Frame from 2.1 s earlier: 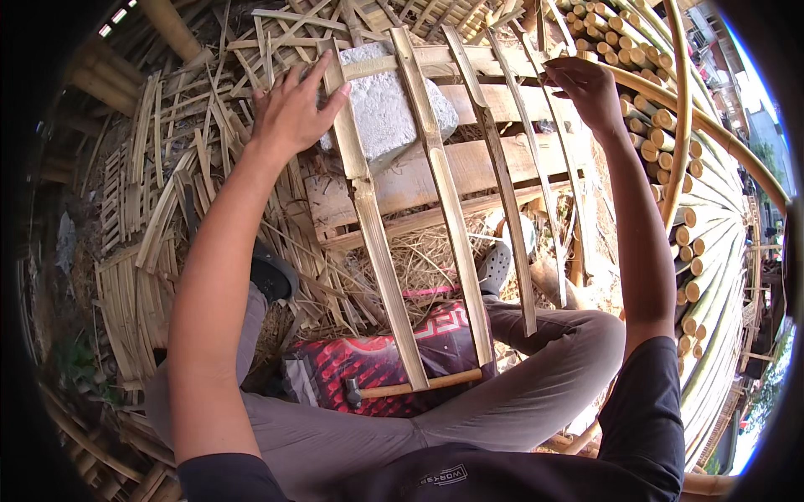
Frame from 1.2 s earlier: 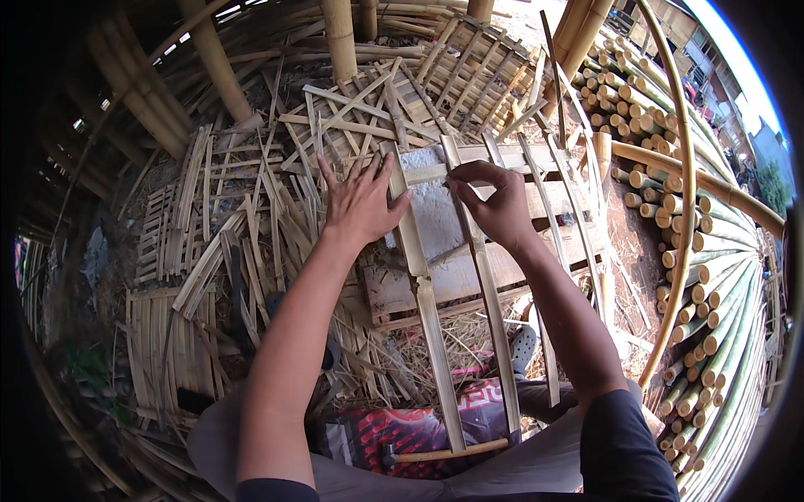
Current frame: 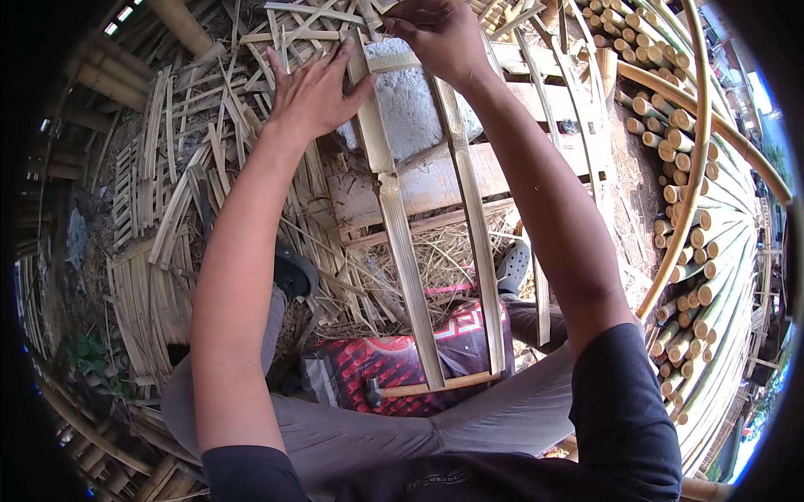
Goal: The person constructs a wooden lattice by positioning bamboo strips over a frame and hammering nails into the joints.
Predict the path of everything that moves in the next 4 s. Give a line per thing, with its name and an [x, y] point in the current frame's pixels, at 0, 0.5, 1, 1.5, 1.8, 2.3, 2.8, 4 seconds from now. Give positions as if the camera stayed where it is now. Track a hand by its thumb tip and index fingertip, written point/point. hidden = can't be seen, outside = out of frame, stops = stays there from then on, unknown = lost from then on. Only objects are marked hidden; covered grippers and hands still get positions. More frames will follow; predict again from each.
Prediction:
small metal nail: [382, 28] [420, 216] hidden hidden hidden [458, 182] [456, 206] [453, 219]
right hand: [397, 18]/[394, 14] [437, 217]/[429, 213] [454, 247]/[432, 222] [461, 244]/[441, 223] [462, 242]/[442, 225] [469, 176]/[467, 170] [464, 198]/[463, 195] [464, 213]/[463, 210]

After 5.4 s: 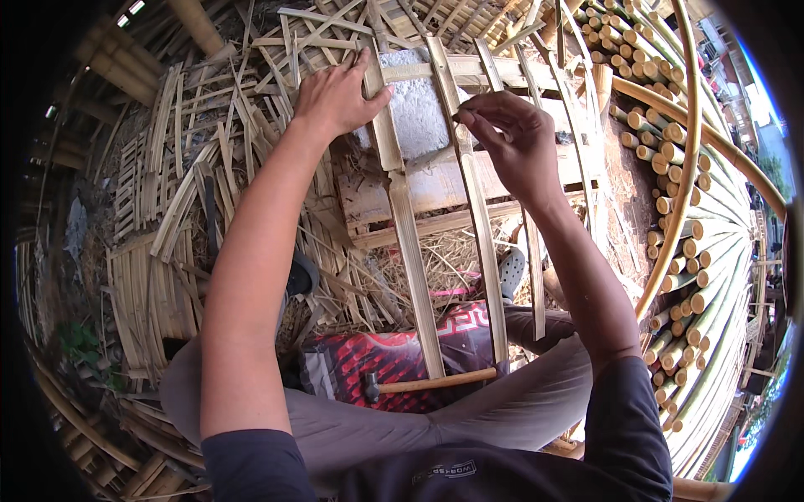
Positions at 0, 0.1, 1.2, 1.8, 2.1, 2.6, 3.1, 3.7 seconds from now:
small metal nail: [456, 117] [446, 102] [376, 59] [374, 61] [374, 60] [366, 61] [370, 61] [373, 63]
left hand: [383, 90]/[361, 50] [384, 90]/[361, 49] [374, 99]/[361, 51] [374, 100]/[360, 50] [374, 99]/[361, 51] [378, 100]/[360, 52] [362, 75]/[363, 46] [367, 67]/[365, 55]
right hand: [465, 131]/[466, 126] [448, 103]/[450, 97] [383, 68]/[381, 57] stops

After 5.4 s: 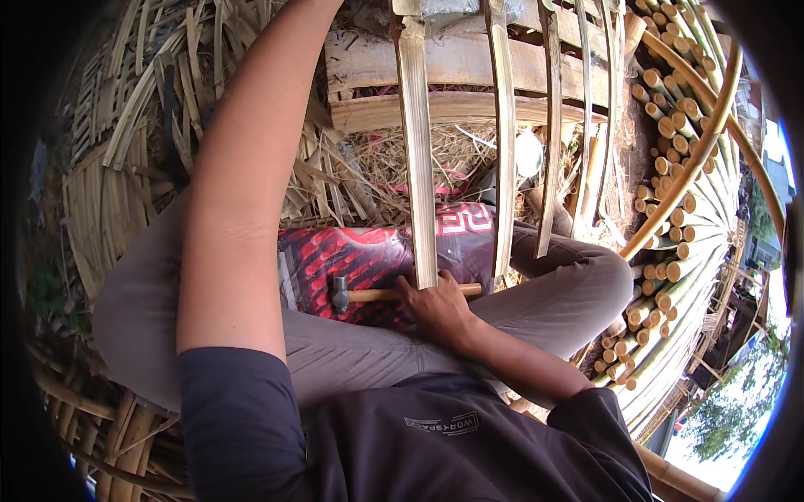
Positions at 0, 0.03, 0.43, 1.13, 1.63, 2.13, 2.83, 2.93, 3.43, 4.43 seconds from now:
ball-peen hammer with wooden handle: [394, 294] [395, 294] [397, 298] [440, 367] [665, 81] outside outside outside outside outside
right hand: [411, 307]/[405, 279] [411, 306]/[404, 278] [411, 314]/[400, 285] [469, 377]/[460, 360] [667, 128]/[634, 86] outside outside outside outside outside

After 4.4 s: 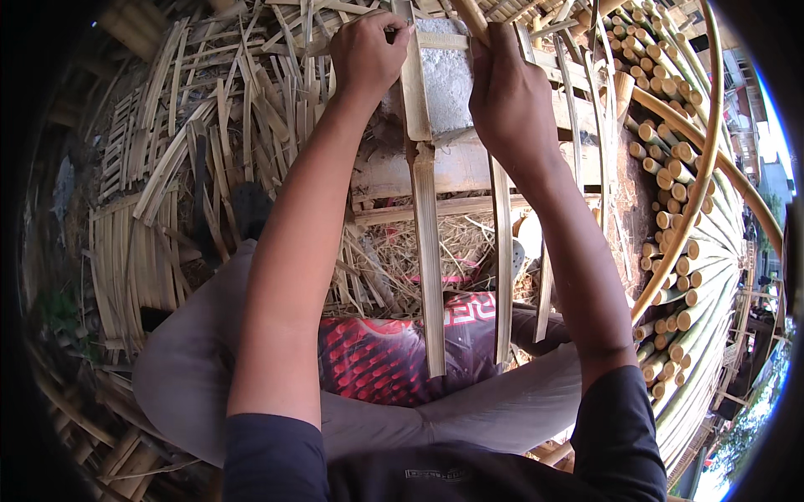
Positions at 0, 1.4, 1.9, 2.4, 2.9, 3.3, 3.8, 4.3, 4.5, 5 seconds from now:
ball-peen hammer with wooden handle: [477, 25] [500, 135] [456, 268] [441, 279] [440, 281] [440, 280] [446, 279] [455, 287] [466, 294] [565, 226]
bamboo strip lattice: [520, 151] [520, 151] [520, 151] [520, 151] [520, 151] [519, 156] [523, 155] [531, 160] [532, 163] [528, 158]
left hand: [410, 28]/[400, 25] [408, 28]/[398, 27] [403, 28]/[393, 27] [395, 26]/[384, 21] [364, 128]/[357, 136] [380, 177]/[405, 202] [403, 206]/[424, 217] [413, 209]/[431, 235] [411, 206]/[428, 236] [418, 192]/[440, 228]
right hand: [472, 54]/[481, 51] [465, 164]/[501, 156] [418, 304]/[453, 272] [412, 314]/[440, 281] [408, 310]/[432, 278] [408, 304]/[434, 271] [412, 303]/[437, 274] [421, 312]/[446, 268] [432, 316]/[459, 290] [563, 234]/[556, 249]

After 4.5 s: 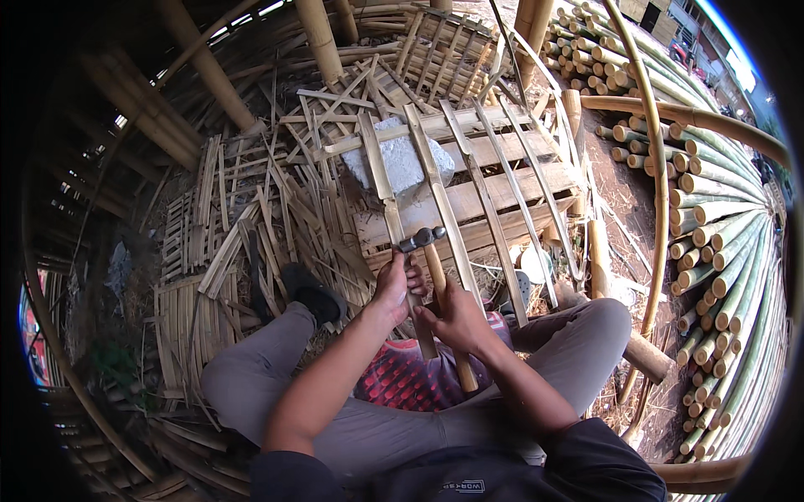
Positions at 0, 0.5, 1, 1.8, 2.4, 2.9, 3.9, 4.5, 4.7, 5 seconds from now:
ball-peen hammer with wooden handle: [442, 292] [471, 214] [399, 119] [382, 112] [374, 97] [398, 125] [401, 123] stops
right hand: [418, 309]/[439, 292] [466, 218]/[477, 234] [400, 129]/[407, 129] [389, 106]/[393, 113] [386, 100]/[394, 107] [405, 131]/[409, 125] [411, 131]/[411, 122] [402, 128]/[411, 124] stops

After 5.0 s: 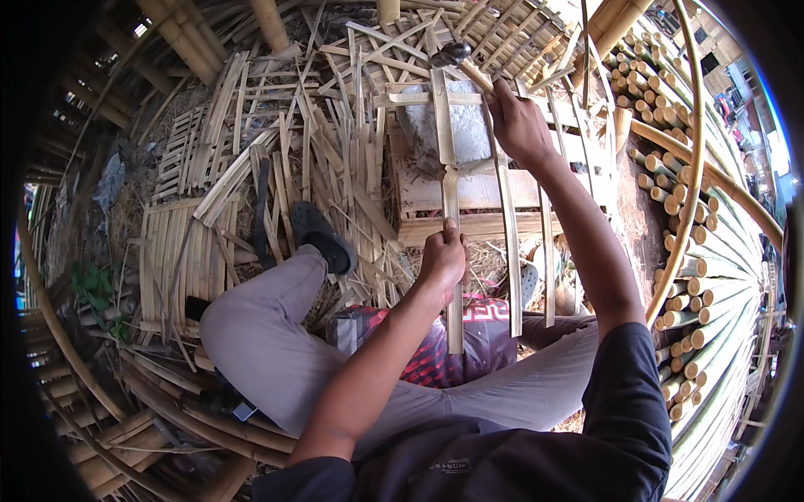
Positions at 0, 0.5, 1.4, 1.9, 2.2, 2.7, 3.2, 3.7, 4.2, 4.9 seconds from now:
ball-peen hammer with wooden handle: [485, 85] [492, 64] [487, 68] [475, 92] [477, 98] [485, 102] [513, 72] [502, 73] stops
right hand: [486, 98]/[491, 96] [494, 75]/[499, 83] [489, 81]/[491, 83] [480, 90]/[485, 95] [482, 102]/[486, 102] [487, 103]/[493, 100] [514, 88]/[521, 94] [501, 89]/[507, 96] [488, 96]/[497, 100] [489, 98]/[496, 106]

